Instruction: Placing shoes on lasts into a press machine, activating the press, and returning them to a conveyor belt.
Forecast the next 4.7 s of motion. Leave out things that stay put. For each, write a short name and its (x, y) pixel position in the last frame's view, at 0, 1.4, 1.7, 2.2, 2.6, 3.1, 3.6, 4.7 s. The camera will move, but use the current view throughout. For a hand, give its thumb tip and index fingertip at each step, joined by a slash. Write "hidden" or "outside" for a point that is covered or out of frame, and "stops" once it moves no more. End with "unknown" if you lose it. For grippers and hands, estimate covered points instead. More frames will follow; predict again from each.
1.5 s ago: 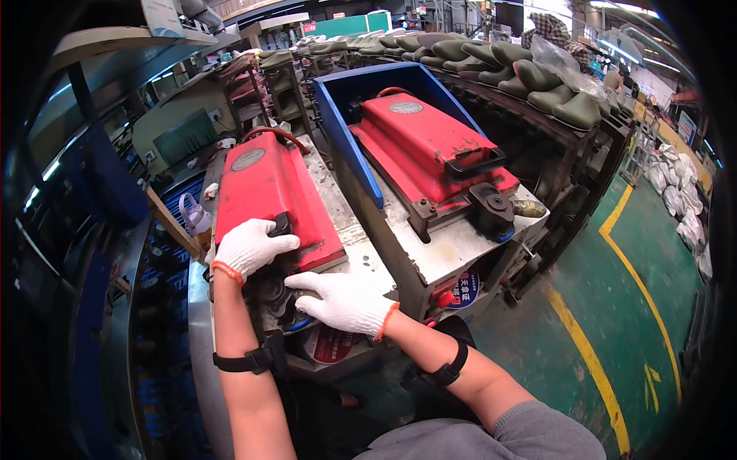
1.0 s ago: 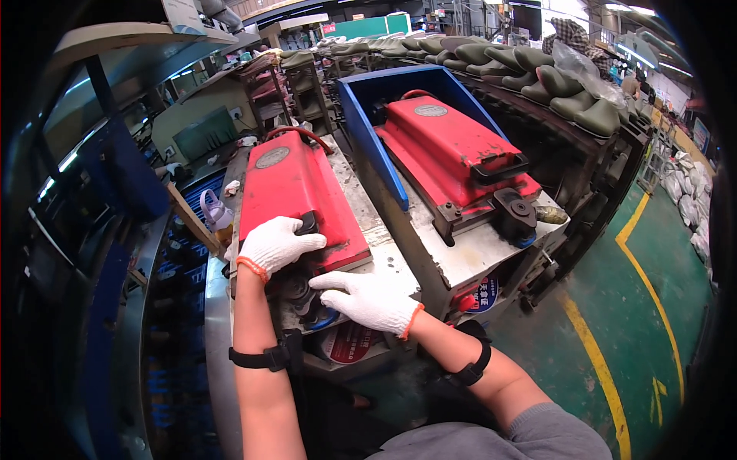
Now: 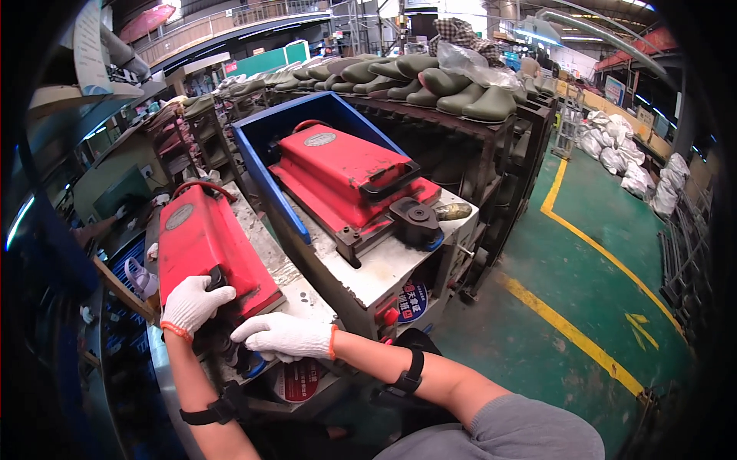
red press lid with black handle: (205, 251) (205, 251) (196, 252) (180, 216) (152, 200) stops
press locking lever with gold handle: (228, 346) (233, 354) (230, 361) stops
black shoe on green last: hidden hidden hidden (199, 293) (205, 286) (175, 314) (167, 424) (141, 439)
left hand: (231, 292)/(216, 304) (237, 290)/(221, 302) (226, 286)/(217, 297) (157, 214)/(142, 178) (153, 258)/(128, 215) (150, 331)/(178, 311) (144, 414)/(149, 410) (140, 433)/(134, 447)
right hand: (249, 341)/(237, 336) (245, 389)/(234, 354) (244, 408)/(209, 381) (232, 306)/(220, 286) (200, 301)/(191, 263) (181, 277)/(179, 266) (263, 283)/(254, 241) (298, 269)/(292, 240)

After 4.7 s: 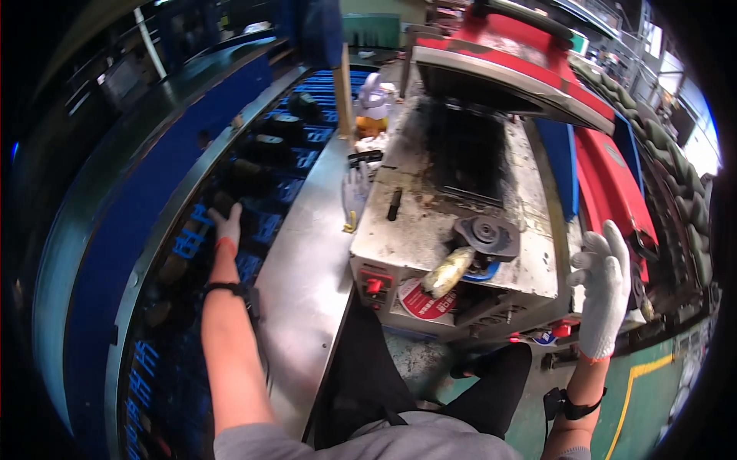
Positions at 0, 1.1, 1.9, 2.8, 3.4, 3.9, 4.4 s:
red press lid with black handle: (512, 63) (512, 63) (512, 63) (511, 70) (497, 144) (486, 139) (477, 140)
press locking lever with gold handle: (470, 251) (470, 251) (470, 251) (470, 251) (470, 251) (480, 254) (502, 249)
press locking lever with gold handle: (643, 299) (643, 299) (643, 299) (643, 299) (643, 299) (643, 299) (631, 282)
black shoe on green last: hidden (204, 260) (485, 159) (471, 137) hidden hidden hidden
left hand: (231, 203)/(205, 206) (195, 285)/(192, 270) (478, 140)/(456, 89) (522, 30)/(519, 3) (523, 136)/(503, 132) (503, 192)/(483, 183) (520, 192)/(526, 156)
right hand: (611, 253)/(605, 223) (567, 237)/(556, 208) (504, 129)/(489, 144) (453, 139)/(476, 131) (482, 301)/(470, 292) (464, 280)/(438, 268) (631, 286)/(635, 274)

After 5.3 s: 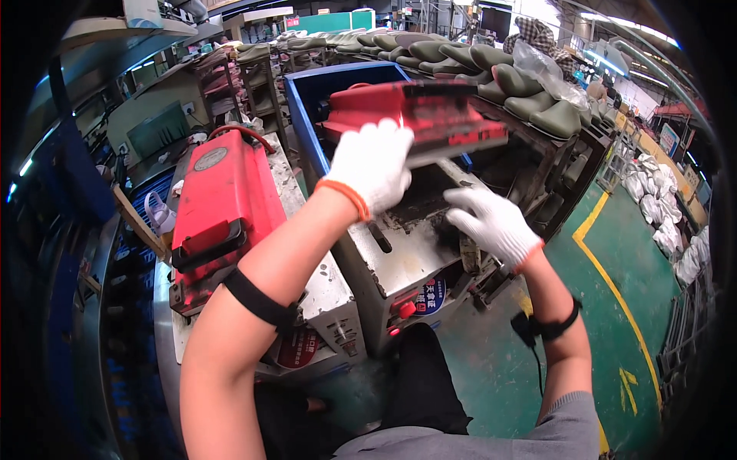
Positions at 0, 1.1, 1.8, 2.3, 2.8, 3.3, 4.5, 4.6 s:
red press lid with blue surround: (415, 118) (406, 62) stops
black shoe on green last: hidden (392, 216) (122, 393) (119, 385) (117, 394) (117, 394) hidden hidden
black shoe on green last: hidden hidden hidden hidden outside (142, 449) (398, 178) (402, 169)
left hand: (398, 172)/(400, 141) (340, 298)/(343, 263) (127, 371)/(129, 369) (132, 372)/(134, 387) (129, 432)/outside (127, 439)/(141, 451) (271, 127)/(245, 93) (290, 94)/(263, 65)
right hand: (451, 217)/(449, 196) (447, 218)/(411, 208) (429, 263)/(418, 234) (399, 277)/(387, 249) (411, 267)/(401, 246) (404, 272)/(393, 252) (408, 168)/(405, 145) (407, 159)/(410, 136)

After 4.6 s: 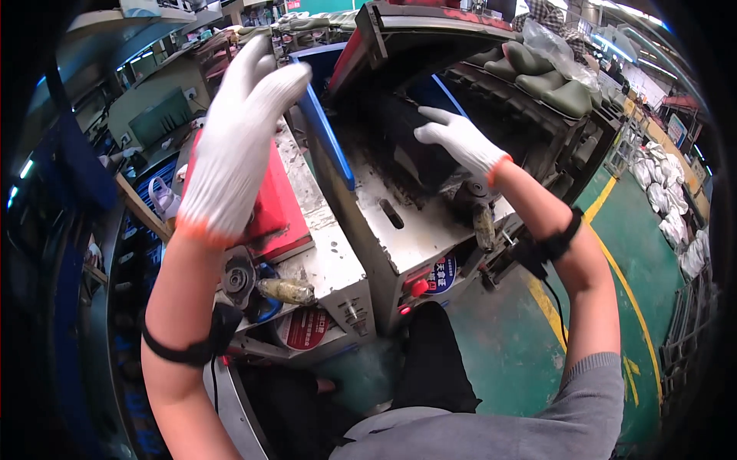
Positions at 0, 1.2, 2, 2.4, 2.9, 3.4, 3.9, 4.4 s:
red press lid with blue surround: (420, 40) (424, 96) (404, 123) stops
press locking lever with gold handle: (480, 209) (464, 207) (486, 192) stops
left hand: (304, 63)/(273, 40) (406, 102)/(396, 103) (402, 183)/(397, 175) (280, 216)/(270, 189) (270, 230)/(255, 241) (270, 225)/(252, 239) stops
right hand: (420, 133)/(421, 112) (472, 221)/(473, 188) (521, 176)/(521, 165) (443, 244)/(437, 227) (272, 293)/(260, 268) (275, 289)/(261, 266) stops

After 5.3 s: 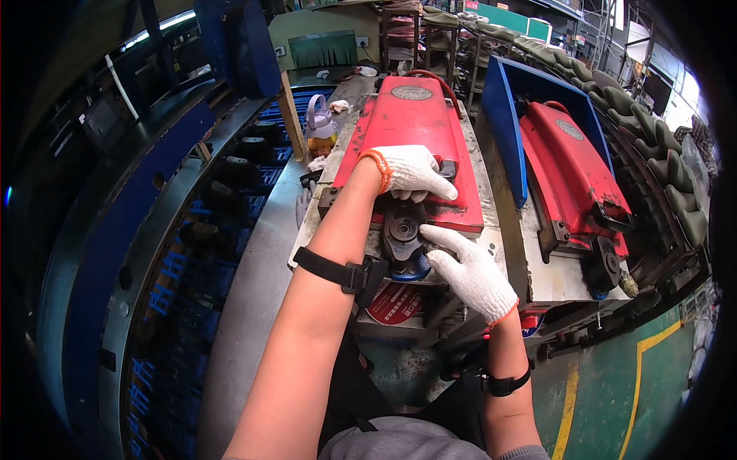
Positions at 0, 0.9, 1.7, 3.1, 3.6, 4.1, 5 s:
red press lid with black handle: (412, 137) (412, 137) (412, 137) (412, 137) (409, 138) (419, 122) (390, 49)
press locking lever with gold handle: (408, 240) (408, 240) (408, 240) (408, 240) (391, 254) (385, 251) (385, 251)
left hand: (456, 197)/(423, 197) (455, 197)/(424, 197) (455, 197)/(423, 198) (453, 197)/(423, 198) (450, 196)/(419, 198) (425, 102)/(422, 86) (323, 212)/(330, 188)
right hand: (432, 255)/(427, 230) (434, 255)/(430, 230) (435, 256)/(430, 232) (436, 256)/(425, 242) (354, 311)/(381, 253) (426, 240)/(420, 220) (430, 142)/(406, 148)

